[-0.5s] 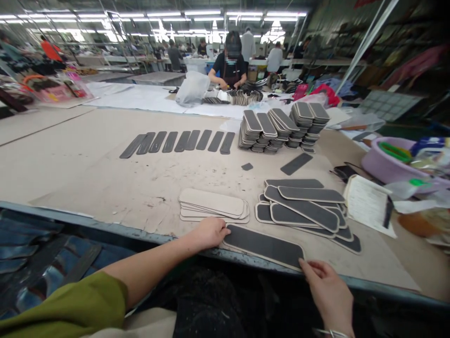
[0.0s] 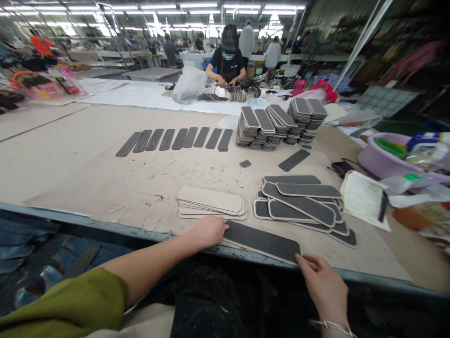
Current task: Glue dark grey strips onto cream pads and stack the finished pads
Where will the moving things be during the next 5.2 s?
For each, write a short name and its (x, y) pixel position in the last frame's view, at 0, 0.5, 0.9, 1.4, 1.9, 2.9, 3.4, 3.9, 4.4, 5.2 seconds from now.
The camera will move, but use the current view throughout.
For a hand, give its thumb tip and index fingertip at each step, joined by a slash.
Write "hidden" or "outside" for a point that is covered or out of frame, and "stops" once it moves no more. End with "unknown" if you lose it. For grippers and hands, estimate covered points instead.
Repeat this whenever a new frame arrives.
dark grey strip: (261, 241) (262, 242) (260, 240) (261, 241) (260, 241) (262, 243) (259, 242) (258, 241) (257, 242) (239, 277)
cream pad: (261, 243) (262, 244) (260, 242) (261, 243) (261, 242) (262, 244) (259, 243) (258, 242) (257, 244) (237, 280)
left hand: (228, 227)/(221, 229) (229, 226)/(221, 230) (228, 226)/(220, 230) (228, 227)/(221, 230) (229, 226)/(220, 230) (267, 280)/(265, 242) (231, 265)/(238, 235) (232, 265)/(240, 235) (228, 260)/(238, 237) (240, 264)/(240, 278)
right hand: (299, 255)/(304, 261) (300, 255)/(303, 261) (302, 254)/(302, 261) (304, 257)/(312, 248) (239, 245)/(257, 228) (274, 262)/(297, 248) (282, 256)/(300, 247) (300, 254)/(320, 250) (300, 253)/(303, 254) (280, 237)/(288, 219)

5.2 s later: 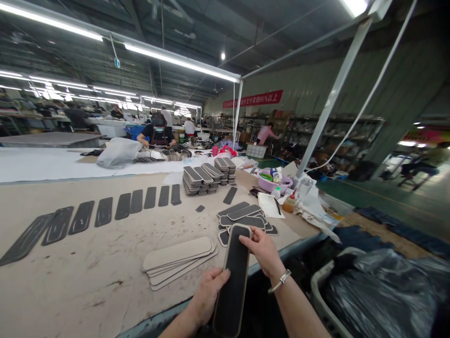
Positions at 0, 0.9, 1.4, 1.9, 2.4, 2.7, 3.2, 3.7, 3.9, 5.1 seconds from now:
dark grey strip: (233, 280) (229, 286) (230, 271) (227, 277) (228, 277) (227, 274) (229, 277) (230, 279) (230, 278) hidden
left hand: (231, 270)/(234, 284) (225, 270)/(231, 284) (235, 271)/(235, 261) (237, 275)/(238, 270) (237, 273)/(239, 269) (235, 276)/(239, 271) (237, 274)/(238, 272) (214, 310)/(213, 280) (208, 313)/(210, 282) (189, 279)/(193, 265)
right hand: (242, 237)/(242, 228) (243, 239)/(240, 228) (254, 256)/(256, 246) (253, 264)/(250, 260) (253, 265)/(251, 262) (242, 269)/(237, 253) (241, 271)/(244, 251) (245, 272)/(250, 252) (247, 269)/(250, 253) unknown

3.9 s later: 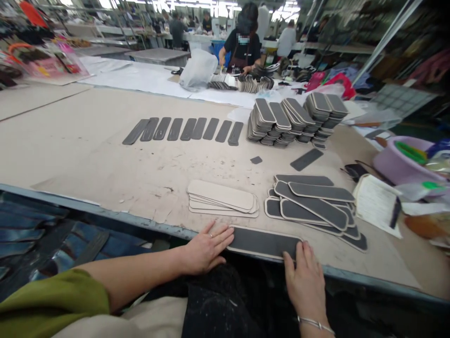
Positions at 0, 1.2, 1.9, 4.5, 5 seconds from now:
dark grey strip: (259, 242) hidden (324, 198) stops
cream pad: (259, 243) hidden (324, 199) stops
cream pad: (220, 194) (220, 194) (219, 198) (210, 226) (210, 226)
left hand: (224, 261)/(236, 239) (216, 225)/(225, 215) (216, 191)/(215, 189) (236, 143)/(235, 141) (239, 133)/(237, 135)

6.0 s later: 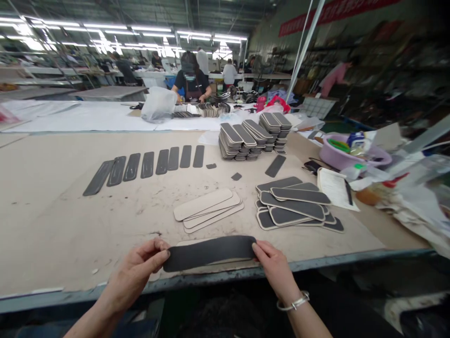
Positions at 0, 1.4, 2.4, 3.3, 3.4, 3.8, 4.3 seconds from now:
cream pad: (212, 263) (221, 257) (222, 256) (217, 253) stops
left hand: (167, 252)/(166, 254) (179, 251)/(177, 251) (174, 265)/(182, 258) (174, 264)/(182, 257) (174, 264)/(181, 258) (169, 257)/(174, 251) (216, 271)/(215, 241)
right hand: (253, 247)/(247, 245) (245, 244)/(253, 248) (246, 245)/(252, 248) (183, 294)/(185, 256) (199, 284)/(200, 249) (236, 262)/(238, 237) (235, 262)/(238, 237)

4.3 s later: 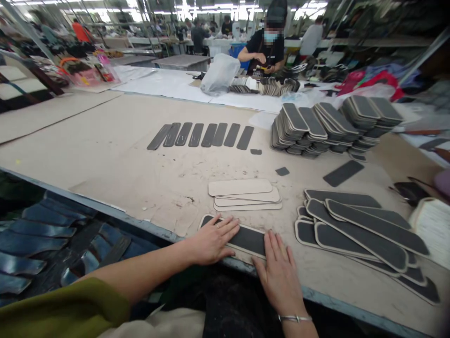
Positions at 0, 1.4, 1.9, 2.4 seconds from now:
dark grey strip: (240, 238) (284, 248) (321, 252) (361, 256)
cream pad: (240, 238) (284, 249) (320, 253) (360, 257)
left hand: (235, 256)/(242, 229) (212, 233)/(220, 220) (215, 199)/(220, 189) (210, 187)/(214, 189)
right hand: (256, 257)/(266, 235) (309, 260)/(305, 249) unknown

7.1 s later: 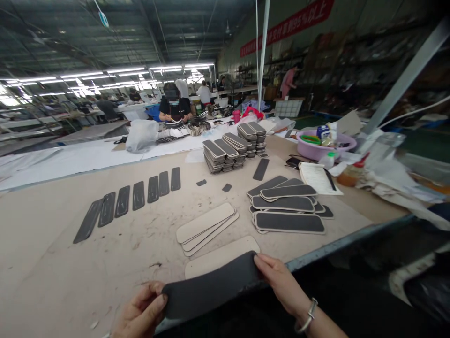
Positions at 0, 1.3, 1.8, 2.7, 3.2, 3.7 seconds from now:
dark grey strip: (211, 286) (223, 260) (223, 260) (225, 260) (221, 261) (219, 262)
left hand: (167, 292)/(164, 295) (188, 274)/(181, 268) (189, 273)/(183, 268) (189, 276)/(184, 269) (191, 278)/(195, 270) (190, 276)/(193, 271)
right hand: (256, 257)/(244, 262) (252, 243)/(256, 245) (253, 242)/(256, 244) (253, 243)/(255, 245) (230, 264)/(226, 246) (237, 267)/(237, 240)

